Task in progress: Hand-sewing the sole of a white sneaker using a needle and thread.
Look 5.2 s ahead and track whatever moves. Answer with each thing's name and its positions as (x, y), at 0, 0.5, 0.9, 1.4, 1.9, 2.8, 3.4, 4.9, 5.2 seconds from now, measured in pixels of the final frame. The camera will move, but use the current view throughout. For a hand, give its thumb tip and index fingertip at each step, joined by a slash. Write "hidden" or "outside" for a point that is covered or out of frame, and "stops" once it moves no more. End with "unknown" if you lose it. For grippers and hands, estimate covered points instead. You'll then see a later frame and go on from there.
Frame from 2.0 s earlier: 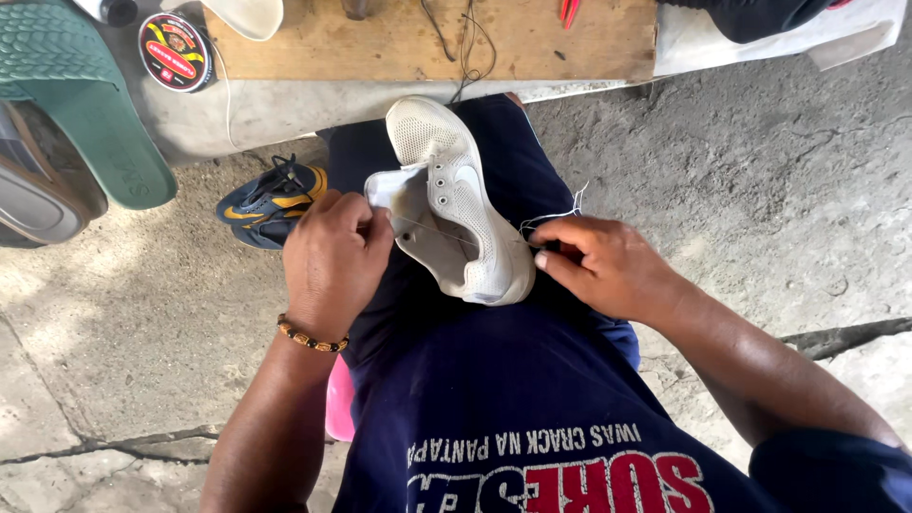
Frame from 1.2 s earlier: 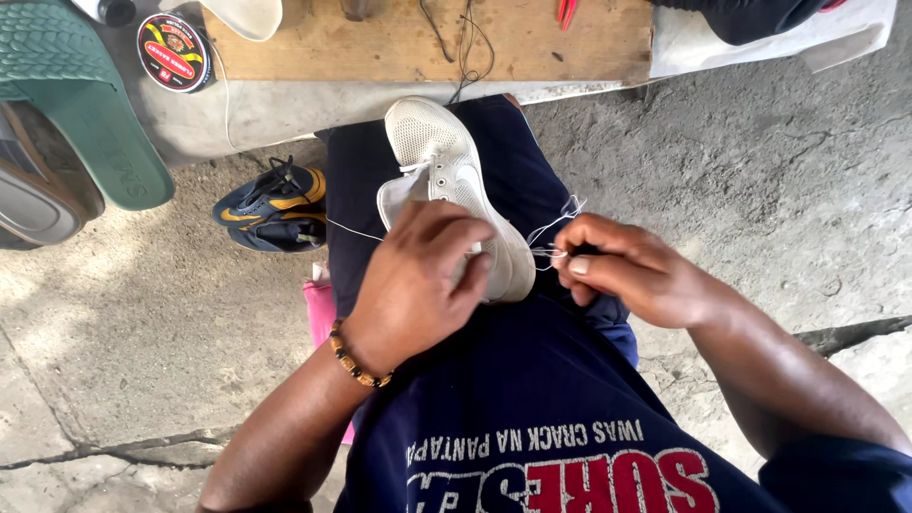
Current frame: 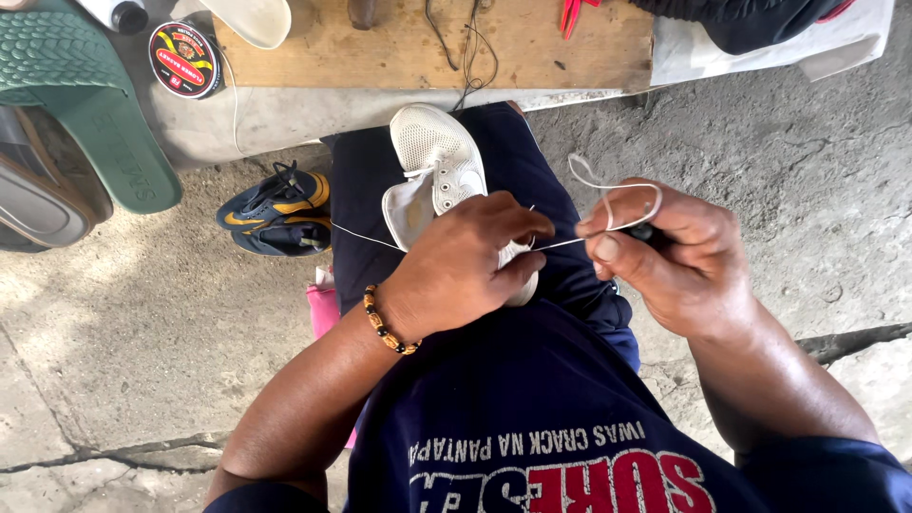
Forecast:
white mesh sneaker: (449, 178) (449, 178) (449, 178) (446, 178) (452, 177) (462, 209) stops
dark-handled stitching awl: (638, 231) (587, 235) (573, 244) (568, 231) (571, 230) (573, 248) (576, 312) (575, 234) (567, 231)
white sewing thread: (591, 232) (574, 207) (535, 207) (529, 205) (537, 199) (544, 219) (524, 274) (521, 209) (506, 213)
left hand: (539, 252)/(550, 231) (564, 219)/(569, 205) (512, 193)/(516, 195) (516, 245)/(515, 229) (512, 246)/(508, 239) (513, 229)/(517, 238) (482, 200)/(485, 210) (490, 208)/(493, 217) (486, 207)/(486, 216)
right hand: (592, 246)/(582, 231) (546, 236)/(553, 230) (545, 248)/(544, 241) (535, 243)/(538, 238) (537, 240)/(542, 237) (534, 248)/(538, 245) (544, 332)/(560, 334) (527, 239)/(533, 188) (522, 224)/(521, 221)

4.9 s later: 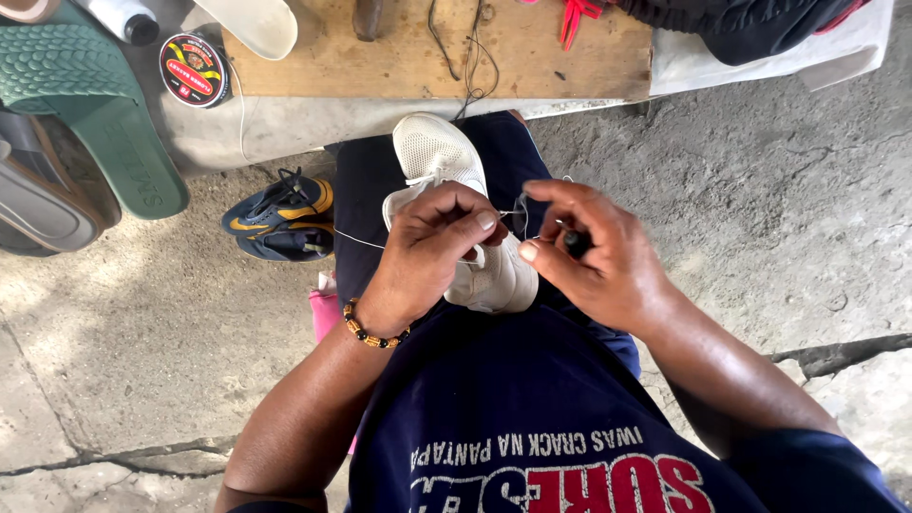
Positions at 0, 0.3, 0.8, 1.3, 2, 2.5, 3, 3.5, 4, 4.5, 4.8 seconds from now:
white mesh sneaker: (453, 174) (453, 174) (453, 174) (453, 174) (453, 174) (453, 174) (453, 174) (459, 216) stops
dark-handled stitching awl: (574, 241) (567, 238) (570, 243) (586, 240) (615, 225) (689, 215) (695, 173) (567, 258) (555, 268) (552, 267) (595, 238)
white sewing thread: (522, 217) (506, 220) (514, 226) (531, 227) (547, 233) (572, 226) (569, 155) (533, 256) (542, 263) (540, 260) (543, 254)
left hand: (491, 215)/(494, 224) (487, 215)/(487, 223) (478, 204)/(478, 211) (412, 223)/(416, 215) (478, 231)/(471, 230) (539, 208)/(536, 220) (480, 190)/(498, 172) (472, 273)/(452, 270) (464, 273)/(474, 259) (442, 251)/(407, 262) (466, 269)/(445, 252)
right hand: (527, 246)/(533, 196) (523, 231)/(521, 228) (530, 242)/(529, 239) (550, 235)/(558, 218) (565, 218)/(559, 203) (637, 211)/(649, 193) (655, 145)/(664, 151) (540, 262)/(542, 256) (515, 285)/(543, 255) (511, 282)/(544, 272) (549, 260)/(553, 240)

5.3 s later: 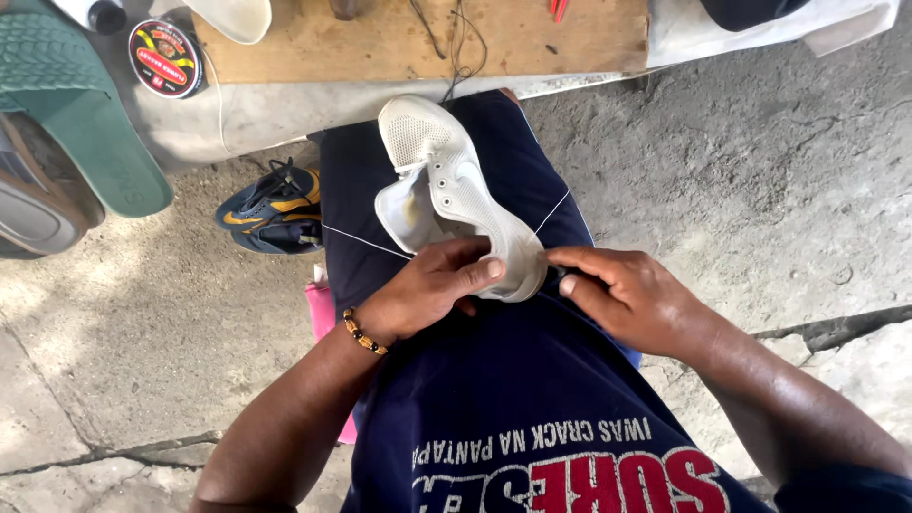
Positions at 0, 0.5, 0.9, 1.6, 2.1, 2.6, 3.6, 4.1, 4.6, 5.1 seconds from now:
dark-handled stitching awl: (563, 271) (563, 268) (564, 268) (550, 261) (539, 260) (549, 254) (550, 258) (586, 230) (579, 254) (563, 255)
white sewing thread: (551, 212) (551, 212) (551, 212) (551, 212) (551, 212) (551, 212) (559, 205) (553, 218) (550, 244) (534, 257)
left hand: (499, 263)/(507, 249) (498, 274)/(500, 274) (489, 275)/(494, 278) (493, 280)/(505, 273) (488, 282)/(508, 260) (465, 274)/(426, 242) (501, 265)/(513, 254) (492, 256)/(502, 240) (430, 245)/(438, 238) (414, 235)/(417, 205)
right hand: (569, 277)/(548, 253) (561, 271)/(543, 250) (565, 270)/(540, 251) (558, 263)/(541, 258) (540, 273)/(537, 259) (545, 270)/(546, 250) (544, 275)/(555, 251) (536, 273)/(596, 231) (577, 256)/(561, 252) (552, 256)/(541, 243)

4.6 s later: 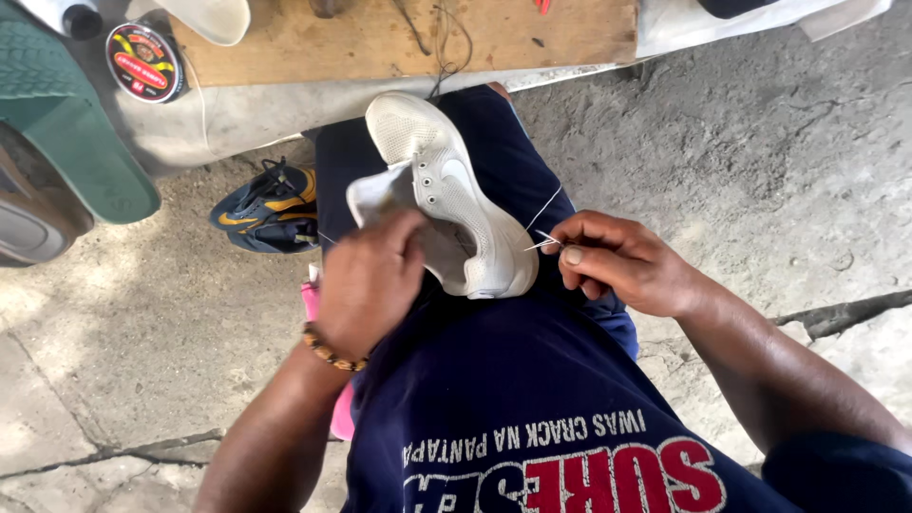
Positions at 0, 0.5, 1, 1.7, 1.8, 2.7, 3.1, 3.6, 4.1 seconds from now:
white mesh sneaker: (447, 200) (445, 199) (447, 196) (446, 205) (445, 205) (444, 202) (445, 200) (423, 182) (423, 182)
dark-handled stitching awl: (570, 248) (553, 249) (572, 250) (559, 261) (554, 259) (540, 234) (543, 239) (716, 293) (571, 221)
white sewing thread: (540, 239) (523, 252) (545, 253) (528, 261) (521, 261) (516, 239) (518, 244) (611, 253) (545, 187)
left hand: (420, 243)/(427, 235) (401, 234)/(402, 204) (459, 249)/(472, 231) (472, 268)/(459, 252) (467, 270)/(459, 251) (465, 253)/(459, 253) (466, 253)/(461, 252) (546, 249)/(543, 253) (517, 205)/(527, 190)
right hand: (568, 250)/(552, 246) (542, 251)/(532, 238) (553, 258)/(539, 244) (546, 270)/(532, 258) (545, 272)/(532, 256) (544, 231)/(529, 219) (547, 234)/(526, 225) (719, 307)/(652, 279) (525, 239)/(548, 257)

